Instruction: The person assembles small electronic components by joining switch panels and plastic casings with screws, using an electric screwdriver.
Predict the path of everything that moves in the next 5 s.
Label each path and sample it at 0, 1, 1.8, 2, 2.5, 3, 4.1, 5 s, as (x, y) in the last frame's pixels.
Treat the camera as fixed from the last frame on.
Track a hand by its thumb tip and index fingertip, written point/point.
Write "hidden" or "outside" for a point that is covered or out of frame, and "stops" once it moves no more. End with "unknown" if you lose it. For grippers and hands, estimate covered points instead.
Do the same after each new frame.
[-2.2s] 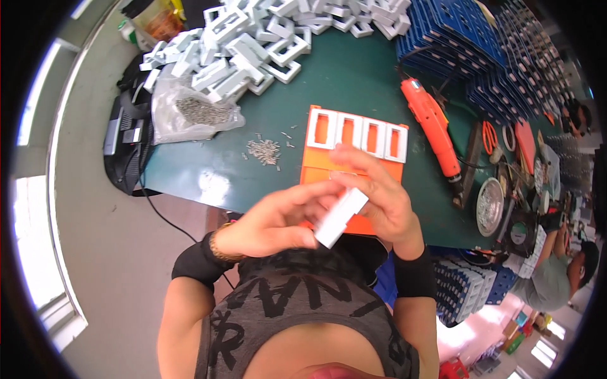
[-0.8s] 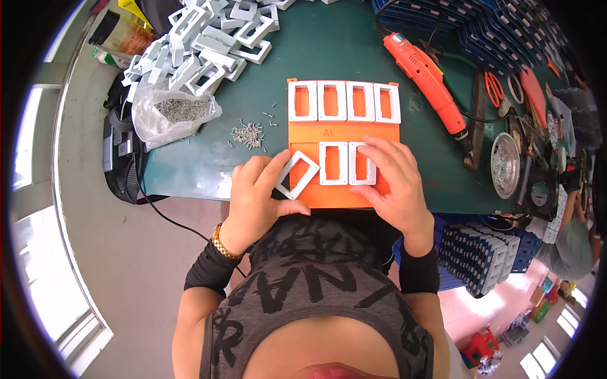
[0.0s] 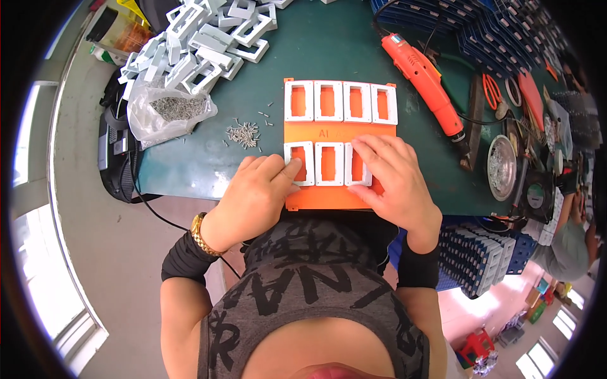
white rectangular plastic casing: (249, 49) (249, 49) (391, 154) (388, 163) (382, 167) (386, 163) (386, 168) (386, 168)
blue circuit board panel: outside outside hidden hidden hidden hidden outside (282, 83)
left hand: (288, 189)/(301, 163) (319, 232)/(354, 165) (329, 229)/(368, 162) (333, 227)/(366, 159) unknown
right hand: (358, 186)/(357, 146) (262, 57)/(264, 31) (400, 182)/(399, 170) (399, 186)/(395, 173) (381, 192)/(378, 148) (375, 188)/(384, 137) outside (376, 52)/(348, 30)

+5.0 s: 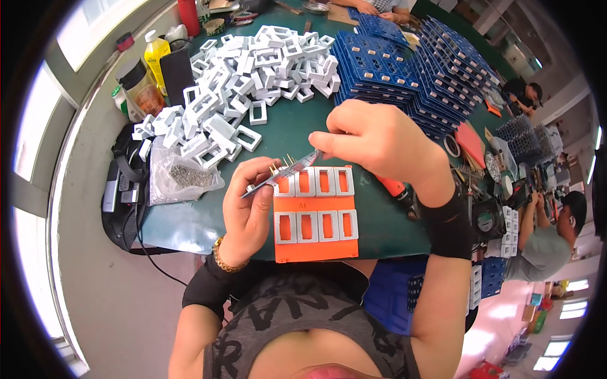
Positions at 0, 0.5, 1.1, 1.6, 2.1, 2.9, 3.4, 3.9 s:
blue circuit board panel: (285, 171) (316, 149) (316, 205) (318, 213) (318, 212) (313, 211) stops
left hand: (274, 186)/(272, 159) (235, 210)/(238, 163) (274, 235)/(261, 203) (290, 250)/(267, 208) (290, 243)/(271, 202) (261, 186)/(257, 184) (264, 166)/(266, 166) (267, 176)/(268, 170)
right hand: (337, 152)/(322, 142) (391, 187)/(383, 161) (360, 205)/(368, 181) (355, 209)/(360, 186) (355, 210)/(354, 195) (325, 220)/(324, 192) (291, 235)/(292, 186) (291, 241)/(288, 191)

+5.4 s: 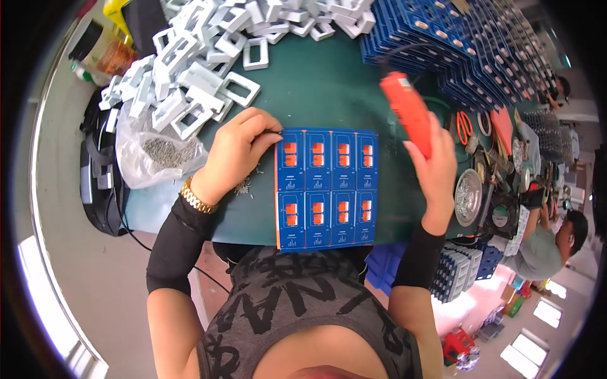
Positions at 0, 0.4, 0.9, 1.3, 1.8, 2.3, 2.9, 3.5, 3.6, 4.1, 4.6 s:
orange-red electric screwdriver: (412, 115) (453, 153) (398, 118) (371, 123) (423, 119) (400, 124) (393, 119) (376, 73) (378, 85) (377, 78) (526, 168)
left hand: (274, 137)/(275, 131) (279, 139)/(279, 131) (279, 137)/(280, 131) (263, 139)/(263, 135) (278, 137)/(282, 131) (278, 138)/(280, 132) (281, 141)/(282, 132) (295, 167)/(292, 132) (297, 166)/(294, 132) (296, 167)/(293, 135) (264, 160)/(267, 141)
right hand: (409, 144)/(434, 113) (451, 170)/(477, 100) (355, 134)/(378, 63) (283, 146)/(287, 86) (356, 131)/(383, 62) (342, 145)/(368, 69) (326, 143)/(348, 66) (281, 108)/(306, 44) (278, 116)/(306, 48) (283, 117)/(306, 44) (525, 200)/(540, 94)

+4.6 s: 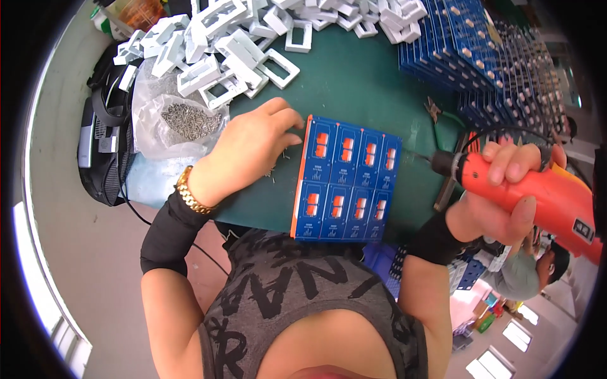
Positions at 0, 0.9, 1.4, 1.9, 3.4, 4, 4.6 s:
orange-red electric screwdriver: (531, 197) (474, 252) (462, 271) (455, 277) (449, 291) (452, 278) (446, 289)
left hand: (289, 144)/(296, 125) (369, 208)/(379, 210) (360, 210)/(375, 213) (367, 214)/(379, 214) (369, 228)/(383, 217) (366, 232)/(389, 213) (272, 150)/(269, 142)
right hand: (529, 223)/(555, 144) (450, 233)/(480, 211) (449, 252)/(478, 238) (433, 256)/(475, 250) (406, 280)/(457, 270) (403, 273)/(455, 254) (415, 297)/(461, 281)

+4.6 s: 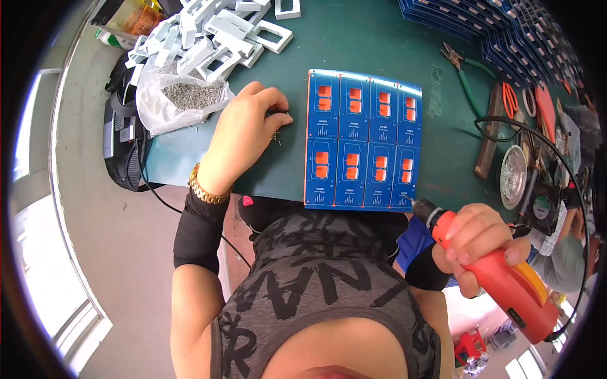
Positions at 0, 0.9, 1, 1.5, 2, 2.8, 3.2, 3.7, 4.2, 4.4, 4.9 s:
orange-red electric screwdriver: (493, 270) (482, 237) (481, 224) (475, 185) (481, 185) (486, 197) (487, 208) (488, 212) (461, 166) (450, 158) (437, 155)
left hand: (282, 117)/(278, 108) (316, 109)/(315, 104) (312, 109)/(313, 103) (316, 127)/(316, 120) (322, 132)/(319, 122) (331, 144)/(336, 135) (335, 142)/(336, 135) (304, 108)/(308, 102) (319, 118)/(321, 109) (316, 121)/(316, 111) (317, 120)/(317, 112)
right hand: (454, 282)/(512, 258) (431, 252)/(505, 196) (425, 242)/(499, 178) (418, 204)/(491, 127) (424, 199)/(494, 123) (439, 201)/(512, 134) (440, 211)/(518, 146) (443, 214)/(519, 147) (389, 166)/(476, 83) (388, 162)/(477, 85) (370, 165)/(449, 77)

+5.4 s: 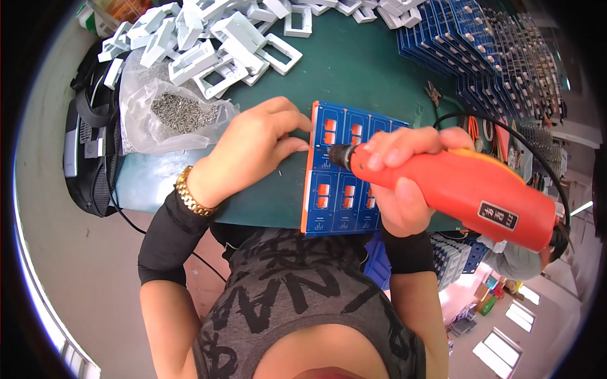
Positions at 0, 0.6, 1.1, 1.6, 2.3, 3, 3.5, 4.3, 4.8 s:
orange-red electric screwdriver: (453, 188) (453, 199) (456, 188) (448, 134) (479, 203) (461, 229) (450, 230) (439, 234) (447, 216)
left hand: (298, 147)/(307, 129) (292, 149)/(320, 141) (293, 149)/(314, 135) (287, 152)/(287, 147) (319, 170)/(320, 161) (305, 178)/(313, 170) (308, 184)/(311, 170) (284, 160)/(282, 148) (267, 170)/(272, 166)
right hand: (393, 182)/(448, 127) (421, 212)/(480, 145) (373, 170)/(440, 117) (358, 140)/(401, 64) (448, 224)/(496, 140) (424, 244)/(478, 189) (395, 239)/(458, 192) (352, 225)/(406, 179) (370, 228)/(404, 175)

